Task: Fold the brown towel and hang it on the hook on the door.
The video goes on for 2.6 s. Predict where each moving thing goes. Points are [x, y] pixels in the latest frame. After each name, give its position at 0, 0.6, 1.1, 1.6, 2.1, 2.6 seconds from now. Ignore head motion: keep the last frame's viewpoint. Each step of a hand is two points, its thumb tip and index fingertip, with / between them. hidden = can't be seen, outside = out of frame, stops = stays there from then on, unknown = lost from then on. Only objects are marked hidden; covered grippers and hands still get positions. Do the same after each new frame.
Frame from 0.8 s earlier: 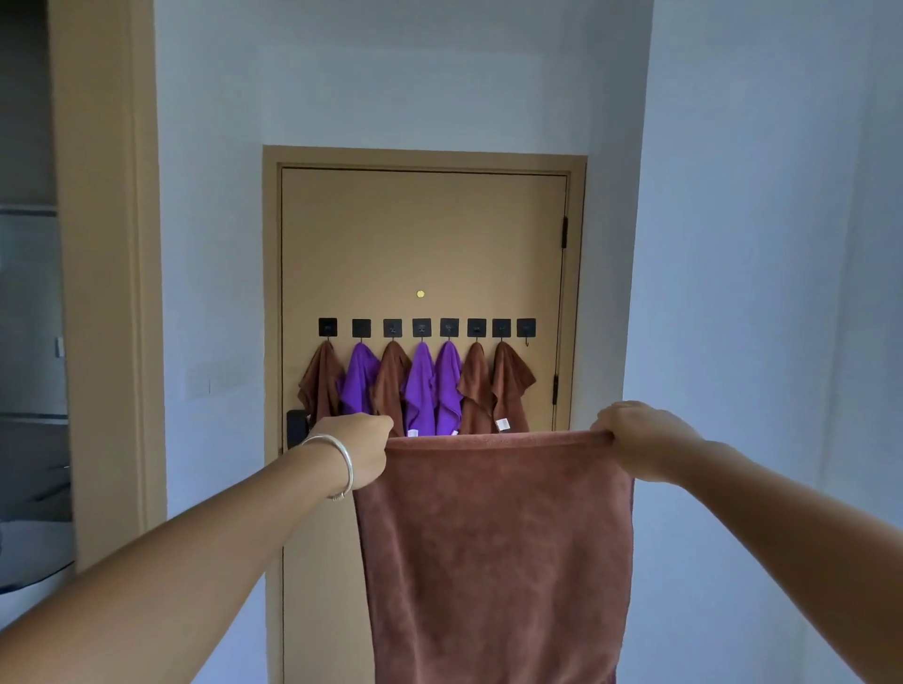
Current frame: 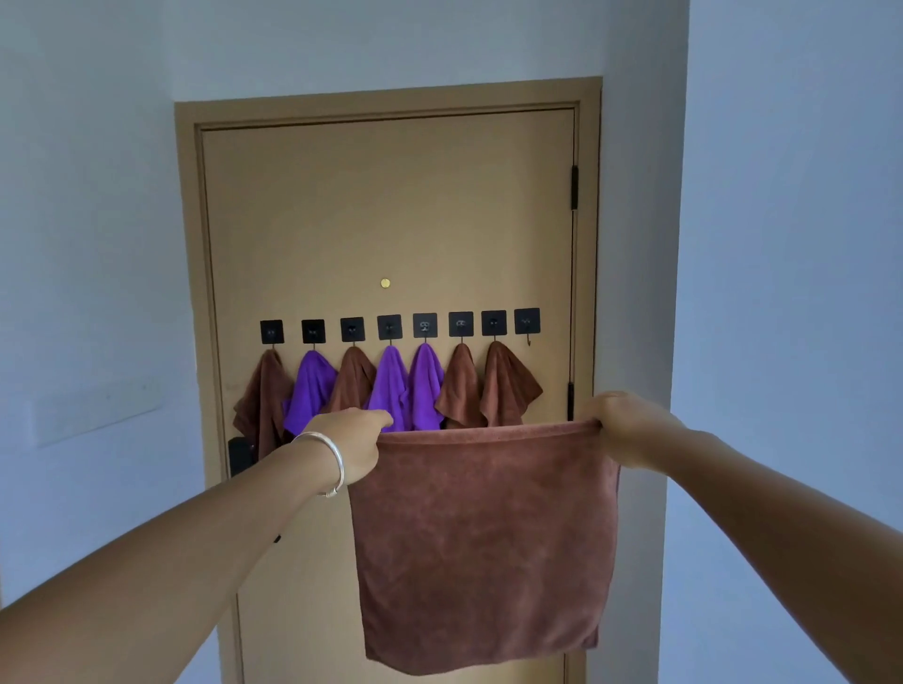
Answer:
brown towel: [483, 543] [497, 435] [518, 410] [527, 391] [523, 407] [541, 413]
left hand: [362, 433]/[389, 425] [432, 371]/[451, 371] [480, 352]/[473, 355] [501, 340]/[511, 332] [520, 359]/[520, 363] [531, 378]/[518, 389]
right hand: [600, 429]/[586, 438] [593, 367]/[566, 375] [548, 348]/[562, 354] [543, 335]/[541, 333] [543, 366]/[536, 354] [555, 378]/[552, 376]

